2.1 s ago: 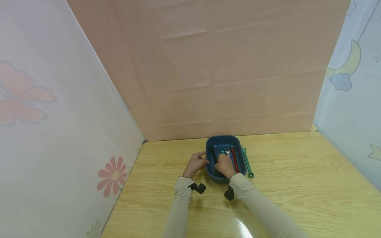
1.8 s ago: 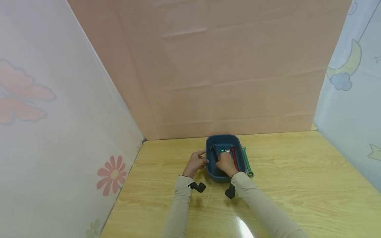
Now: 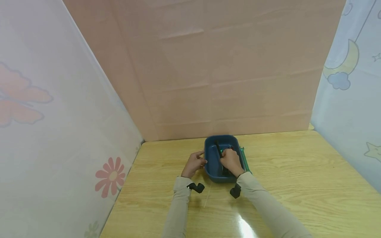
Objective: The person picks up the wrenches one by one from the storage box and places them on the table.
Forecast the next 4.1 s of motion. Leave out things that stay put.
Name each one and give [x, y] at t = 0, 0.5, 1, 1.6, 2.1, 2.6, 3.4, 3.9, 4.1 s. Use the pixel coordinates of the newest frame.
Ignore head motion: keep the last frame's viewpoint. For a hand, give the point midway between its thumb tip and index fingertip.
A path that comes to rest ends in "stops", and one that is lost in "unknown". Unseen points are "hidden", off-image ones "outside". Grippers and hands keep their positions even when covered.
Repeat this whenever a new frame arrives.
black wrench: [221, 156] [224, 156] [225, 154] [228, 153] [230, 152] [232, 151] [236, 150] [239, 149] [241, 149]
right hand: [230, 160] [232, 159] [232, 159] [233, 156] [235, 155] [237, 154] [242, 152] [246, 152] [247, 152]

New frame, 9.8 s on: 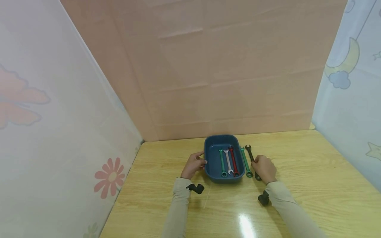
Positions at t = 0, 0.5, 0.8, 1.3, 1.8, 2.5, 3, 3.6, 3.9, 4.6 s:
right hand: [259, 166] [259, 166] [259, 165] [259, 165] [259, 164] [261, 159] [260, 156] [260, 154] [259, 153] [256, 151]

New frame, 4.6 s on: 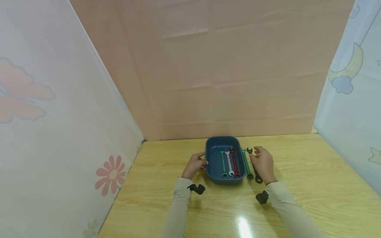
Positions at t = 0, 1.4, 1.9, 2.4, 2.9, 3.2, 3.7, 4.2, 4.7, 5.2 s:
right hand: [257, 152] [248, 151] [243, 152] [240, 151] [237, 151] [234, 152] [231, 153] [229, 155] [227, 157] [226, 159]

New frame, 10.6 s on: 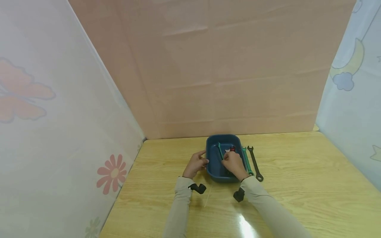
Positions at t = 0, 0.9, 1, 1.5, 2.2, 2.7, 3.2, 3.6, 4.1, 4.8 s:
small green wrench: [222, 157] [226, 156] [227, 155] [228, 154] [232, 153] [235, 151] [237, 150] [240, 149] [242, 147] [245, 147]
right hand: [230, 163] [233, 162] [235, 160] [233, 159] [236, 157] [240, 155] [242, 155] [244, 153] [247, 152] [251, 152]

